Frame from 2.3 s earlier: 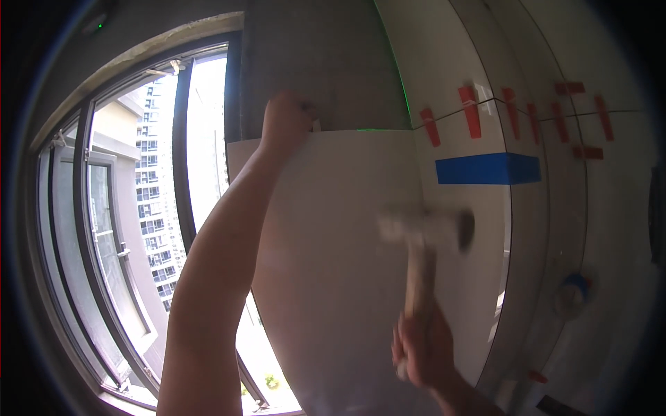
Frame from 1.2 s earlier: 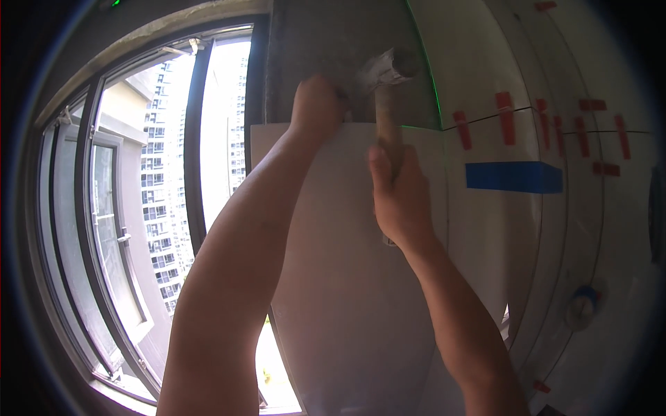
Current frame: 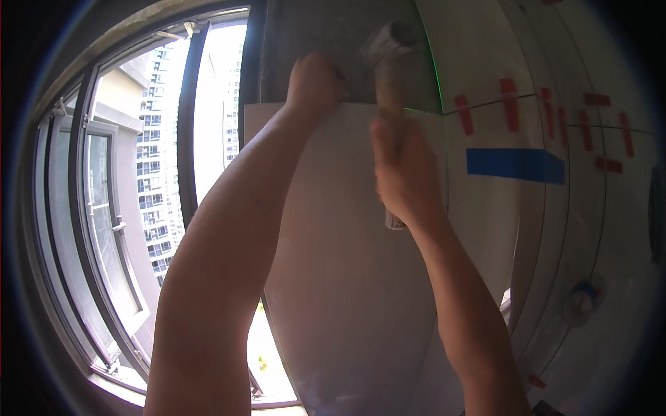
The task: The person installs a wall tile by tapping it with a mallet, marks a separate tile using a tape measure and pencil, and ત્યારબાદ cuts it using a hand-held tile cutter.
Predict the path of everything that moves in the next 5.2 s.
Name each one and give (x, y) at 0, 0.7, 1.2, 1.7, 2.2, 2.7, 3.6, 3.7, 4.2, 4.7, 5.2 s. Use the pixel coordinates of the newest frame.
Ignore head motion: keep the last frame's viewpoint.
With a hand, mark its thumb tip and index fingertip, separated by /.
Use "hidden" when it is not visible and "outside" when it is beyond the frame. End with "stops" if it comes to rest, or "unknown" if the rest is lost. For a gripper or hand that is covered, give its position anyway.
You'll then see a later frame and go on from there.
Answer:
wooden-handled hammer: (390, 106) (396, 100) (388, 108) (409, 96) (442, 79) (424, 71) (390, 94) (451, 51) (467, 27) (478, 115) (482, 119)
left hand: (341, 83)/(339, 79) (343, 76)/(342, 77) (341, 78)/(337, 77) (344, 79)/(338, 70) (283, 72)/(260, 64) (284, 82)/(267, 91) (293, 82)/(273, 79) (289, 84)/(269, 80) stops
right hand: (381, 122)/(388, 144) (382, 116)/(389, 137) (378, 119)/(385, 151) (401, 107)/(399, 133) (434, 91)/(420, 112) (413, 82)/(404, 124) (377, 102)/(395, 117) (427, 63)/(421, 102) (446, 32)/(439, 72) outside/(471, 57) (512, 15)/(478, 63)

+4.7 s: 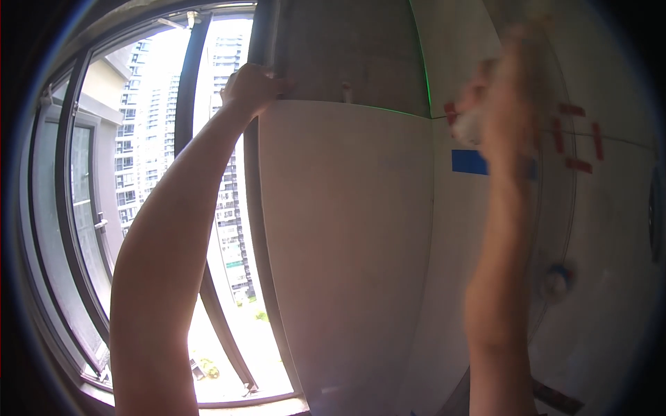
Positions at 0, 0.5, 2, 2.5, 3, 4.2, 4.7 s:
wooden-handled hammer: (468, 127) (472, 130) hidden outside hidden outside outside
left hand: (294, 83)/(271, 79) (294, 84)/(272, 76) outside/(340, 412) outside outside outside outside
right hand: (496, 40)/(466, 80) (507, 53)/(472, 86) unknown

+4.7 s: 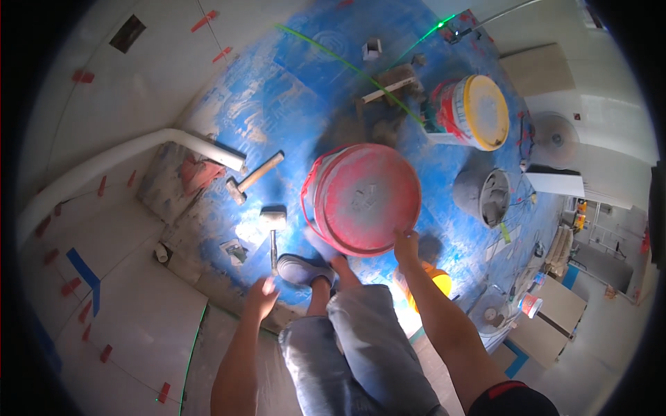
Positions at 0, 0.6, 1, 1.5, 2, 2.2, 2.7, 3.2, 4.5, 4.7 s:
small tile spacer clips: hidden hidden hidden hidden hidden hidden hidden (405, 298) outside hidden
left hand: (281, 288)/(273, 278) (312, 212)/(301, 208) (292, 214)/(281, 208) (263, 208)/(255, 203) (260, 206)/(249, 201) (261, 206)/(250, 201) (255, 207)/(244, 198) (263, 220)/(249, 204) outside unknown
right hand: (395, 226)/(400, 223) (366, 283)/(373, 280) (420, 273)/(417, 273) (403, 288)/(403, 287) (406, 286)/(408, 289) (406, 296)/(405, 295) (413, 278)/(412, 278) (410, 291)/(409, 290) outside unknown

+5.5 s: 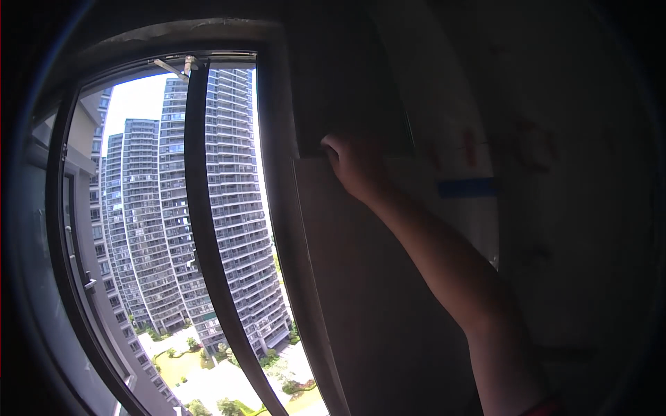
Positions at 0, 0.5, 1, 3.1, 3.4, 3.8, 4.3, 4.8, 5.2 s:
small tile spacer clips: (325, 146) (328, 152) (331, 159) stops
right hand: (331, 150)/(329, 141) (342, 159)/(327, 152) (338, 223)/(340, 200) unknown

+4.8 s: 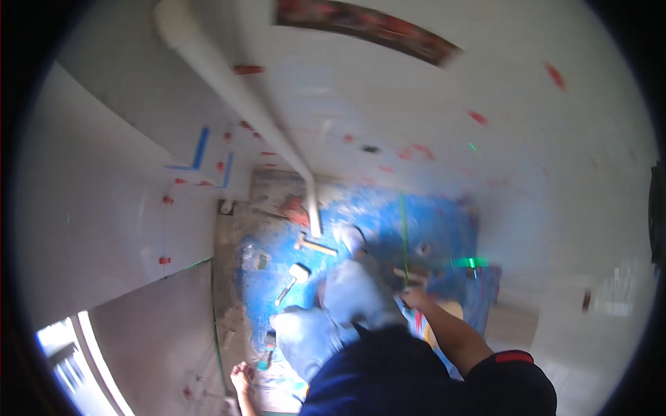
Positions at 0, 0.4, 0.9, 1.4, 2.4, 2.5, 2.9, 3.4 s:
long green measuring strip: (404, 239) hidden hidden hidden (52, 201) hidden hidden hidden
left hand: (249, 362)/(245, 367) (332, 349)/(312, 362) (336, 345)/(318, 354) (323, 346)/(305, 358) (224, 379)/(224, 376) (197, 377)/(196, 374) (101, 345)/(98, 331) (191, 372)/(191, 367)
right hand: (402, 297)/(403, 299) (413, 257)/(414, 257) (424, 270)/(424, 269) (425, 271)/(423, 269) (159, 321)/(149, 312) (112, 319)/(102, 308) unknown

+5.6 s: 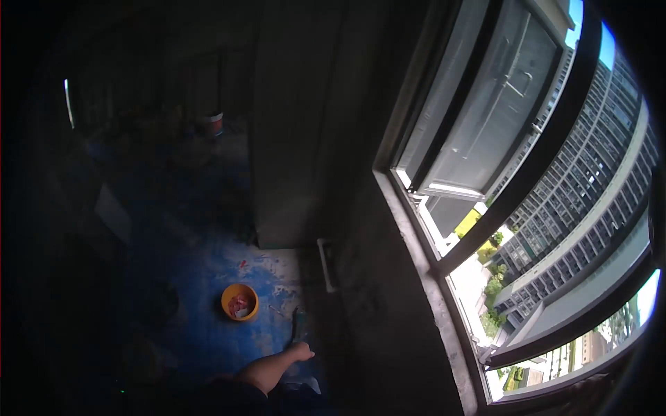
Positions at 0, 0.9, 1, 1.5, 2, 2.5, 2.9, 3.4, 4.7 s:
long green measuring strip: hidden (135, 381) (129, 402) outside outside hidden hidden hidden hidden
left hand: (315, 353)/(304, 355) (150, 374)/(157, 377) (142, 399)/(149, 403) outside (197, 309)/(200, 315) (168, 280)/(170, 285) (146, 251)/(148, 254) (146, 228)/(145, 227) (160, 179)/(161, 180)
right hand: (601, 385)/(599, 380) (273, 342)/(276, 340) (292, 335)/(293, 335) (280, 301)/(283, 304) (238, 235)/(240, 241) (139, 126)/(135, 131) (138, 111)/(137, 115) (159, 90)/(153, 94) (202, 185)/(205, 186)

